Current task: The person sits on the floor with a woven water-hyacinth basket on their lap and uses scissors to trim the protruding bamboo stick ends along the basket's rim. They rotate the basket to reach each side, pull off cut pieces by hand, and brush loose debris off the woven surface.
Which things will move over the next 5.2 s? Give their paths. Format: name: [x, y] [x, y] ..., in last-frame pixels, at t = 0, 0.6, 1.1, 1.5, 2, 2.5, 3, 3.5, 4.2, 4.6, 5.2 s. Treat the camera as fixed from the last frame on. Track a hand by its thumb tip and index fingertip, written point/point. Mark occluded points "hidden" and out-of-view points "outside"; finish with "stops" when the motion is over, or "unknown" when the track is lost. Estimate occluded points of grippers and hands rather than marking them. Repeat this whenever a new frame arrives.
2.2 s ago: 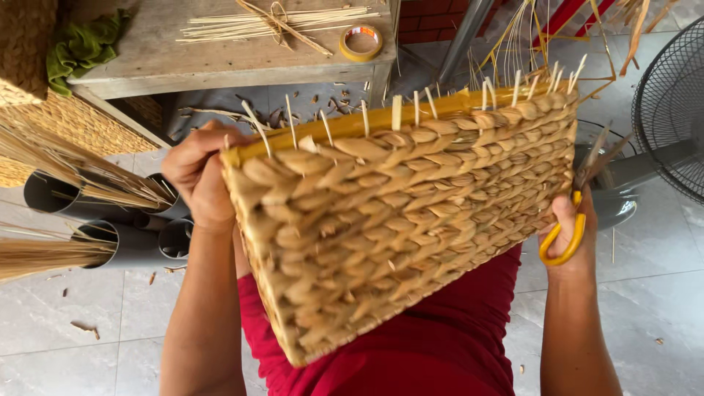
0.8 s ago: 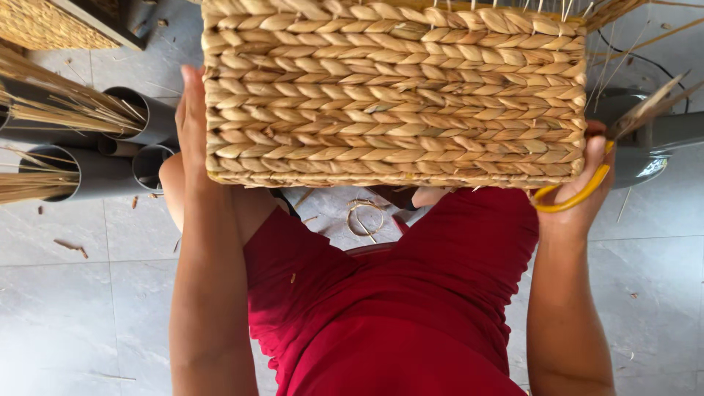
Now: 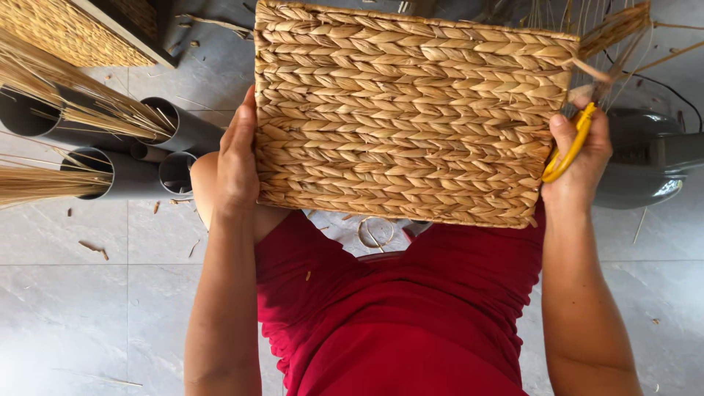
woven water-hyacinth basket: [407, 116] [379, 129] [352, 122] [353, 120] [344, 125] [347, 129] [346, 128] [346, 125] [343, 123] stops
yellow-handled scissors: [588, 112] [566, 151] [531, 137] [527, 139] [520, 160] [529, 127] [520, 127] [539, 160] [522, 166] [517, 176] [496, 188]
short tan strand end: [592, 72] [587, 111] [554, 99] [547, 102] [541, 82] [537, 50] [551, 3] [517, 34] [480, 67] [485, 111] [494, 179]
left hand: [240, 101]/[261, 81] [236, 143]/[229, 113] [216, 134]/[211, 111] [311, 89]/[319, 68] [499, 89]/[497, 79] [496, 78]/[500, 70] [509, 36]/[515, 38] [431, 95]/[426, 90] [439, 98]/[432, 95] [439, 125]/[431, 124] [452, 117]/[442, 117]
right hand: [555, 119]/[578, 103] [536, 153]/[567, 135] [500, 143]/[530, 123] [497, 146]/[525, 125] [493, 170]/[516, 142] [499, 146]/[524, 107] [496, 144]/[522, 105] [519, 181]/[547, 143] [502, 186]/[525, 149] [499, 197]/[519, 160] [481, 202]/[497, 163]

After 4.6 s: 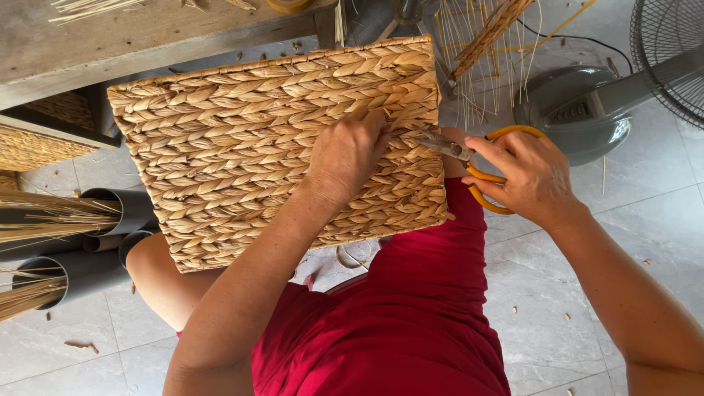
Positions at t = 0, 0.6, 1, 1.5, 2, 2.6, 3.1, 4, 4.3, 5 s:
woven water-hyacinth basket: [286, 154] [282, 153] [282, 155] [278, 156] [278, 155] [279, 154] [301, 155] stops
yellow-handled scissors: [473, 157] [457, 174] [473, 176] [454, 172] [447, 169] [444, 170] [481, 169] [495, 176] [506, 193] [512, 197]
short tan strand end: [391, 118] [417, 183] [417, 183] [417, 183] [417, 183] [417, 183] [417, 183] [417, 183] [417, 183] hidden
left hand: [384, 130]/[375, 131] [391, 119]/[383, 122] [422, 92]/[442, 65] [428, 86]/[436, 79] [433, 90]/[436, 81] [437, 91]/[437, 85] [493, 243]/[507, 207] [436, 304]/[439, 288] [395, 261]/[401, 243] [447, 186]/[449, 173]
right hand: [463, 182]/[469, 142] [449, 191]/[450, 150] [457, 193]/[468, 159] [438, 180]/[443, 156] [433, 181]/[440, 157] [427, 179]/[439, 155] [465, 178]/[470, 161] [482, 188]/[497, 156] [487, 208]/[507, 172] [499, 210]/[512, 180]

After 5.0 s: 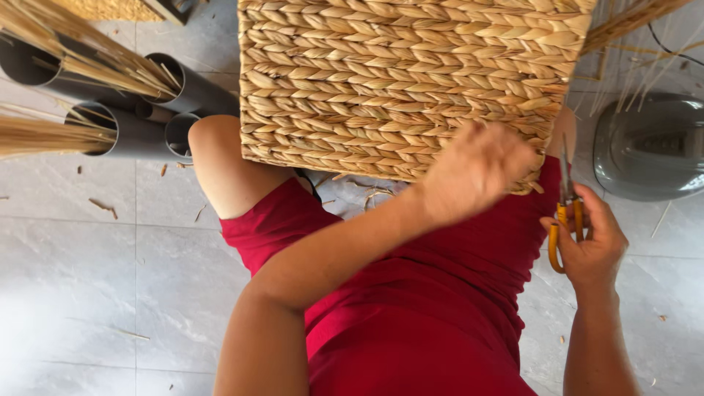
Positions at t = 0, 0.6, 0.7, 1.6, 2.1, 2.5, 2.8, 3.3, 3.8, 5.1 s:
woven water-hyacinth basket: [405, 79] [405, 79] [405, 79] [383, 75] [373, 74] [371, 74] [366, 76] [358, 81] [357, 78] [369, 74]
yellow-handled scissors: [565, 207] [567, 207] [565, 207] [543, 202] [526, 195] [522, 194] [516, 194] [555, 228] [530, 220] [536, 221]
left hand: [509, 172]/[518, 159] [473, 283]/[474, 272] [468, 289]/[469, 278] [477, 154]/[471, 148] [477, 139]/[484, 129] [481, 140]/[482, 132] [488, 134]/[483, 127] [502, 181]/[508, 178] [497, 178]/[492, 171] [425, 227]/[432, 212]
right hand: [545, 216]/[574, 189] [543, 219]/[577, 191] [541, 220]/[576, 190] [526, 224]/[543, 184] [510, 210]/[525, 171] [503, 211]/[521, 170] [496, 211]/[516, 169] [530, 243]/[562, 208] [505, 232]/[532, 197] [512, 238]/[541, 198]

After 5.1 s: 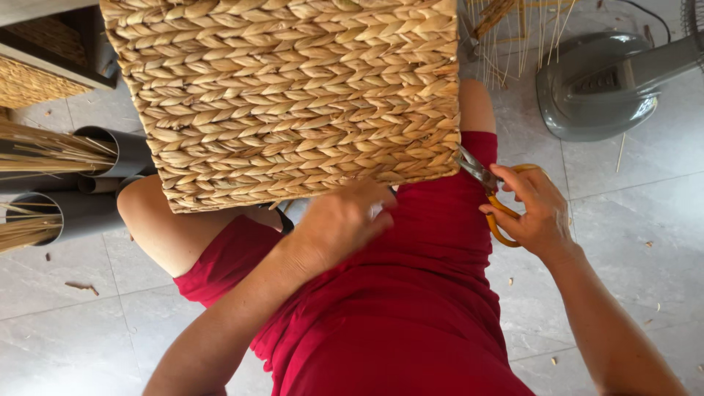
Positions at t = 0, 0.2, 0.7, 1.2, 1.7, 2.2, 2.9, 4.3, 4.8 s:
woven water-hyacinth basket: [292, 93] [299, 92] [308, 93] [314, 94] [318, 91] [321, 80] [352, 71] [365, 70] [361, 74]
yellow-handled scissors: [495, 189] [474, 189] [463, 179] [472, 185] [451, 185] [440, 163] [358, 151] [326, 173] [311, 183]
left hand: [389, 224]/[390, 208] [370, 184]/[362, 170] [393, 163]/[387, 161] [356, 170]/[353, 166] [364, 167]/[358, 169] [344, 205]/[342, 179] [270, 135]/[265, 134] [249, 170]/[241, 167] [217, 161]/[211, 163]
right hand: [479, 211]/[493, 166] [465, 211]/[466, 170] [460, 199]/[451, 162] [465, 207]/[462, 163] [449, 210]/[439, 168] [442, 186]/[431, 140] [371, 174]/[344, 136] [341, 195]/[307, 160] [328, 206]/[300, 172]

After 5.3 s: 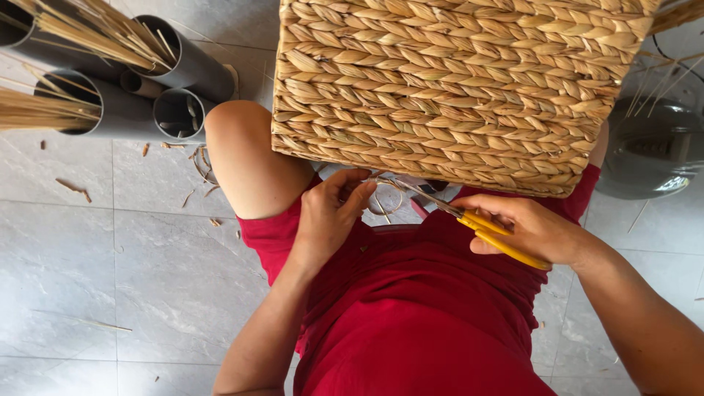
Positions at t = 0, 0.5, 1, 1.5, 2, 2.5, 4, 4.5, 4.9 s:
woven water-hyacinth basket: [451, 79] [451, 79] [451, 79] [456, 63] [453, 69] [457, 70] [449, 79] [447, 82] [432, 77]
yellow-handled scissors: [468, 219] [446, 206] [456, 210] [461, 114] [423, 82] [404, 76] [406, 47] [552, 67] [592, 112]
left hand: [370, 185]/[367, 178] [377, 187]/[377, 192] [390, 241]/[393, 205] [354, 37]/[351, 9] [341, 14]/[332, 11] [346, 16]/[336, 12] outside outside [305, 9]/outside
right hand: [470, 250]/[456, 209] [440, 232]/[431, 193] [467, 236]/[456, 201] [457, 158]/[462, 93] [432, 113]/[427, 55] [407, 109]/[403, 50] [405, 85]/[408, 25] [543, 86]/[567, 48] [576, 119]/[592, 102]

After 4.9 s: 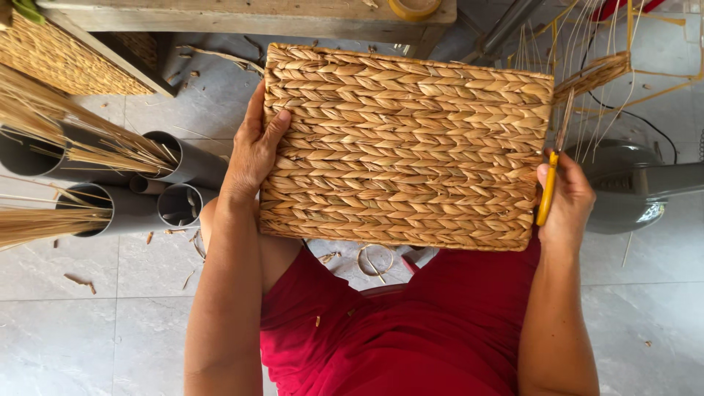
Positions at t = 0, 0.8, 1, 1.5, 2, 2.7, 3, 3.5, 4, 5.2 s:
woven water-hyacinth basket: [405, 148] [398, 163] [399, 166] [394, 156] [392, 147] [381, 152] [369, 146] [366, 154] [361, 151] [393, 153]
yellow-handled scissors: [553, 161] [560, 191] [562, 195] [574, 188] [558, 186] [527, 189] [524, 189] [515, 196] [510, 194] [554, 190]
left hand: [288, 110]/[267, 78] [257, 150]/[237, 104] [253, 153]/[230, 107] [216, 155]/[187, 101] [209, 147]/[206, 126] [212, 137]/[206, 121] [415, 154]/[435, 139] [448, 134]/[451, 126] [446, 130]/[441, 119] [207, 122]/[232, 102]
right hand: [541, 168]/[552, 152] [548, 197]/[558, 178] [548, 200]/[561, 180] [556, 196]/[575, 173] [540, 190]/[565, 168] [502, 196]/[534, 172] [500, 195]/[532, 172] [490, 201]/[521, 176] [487, 198]/[517, 174] [524, 198]/[558, 176]

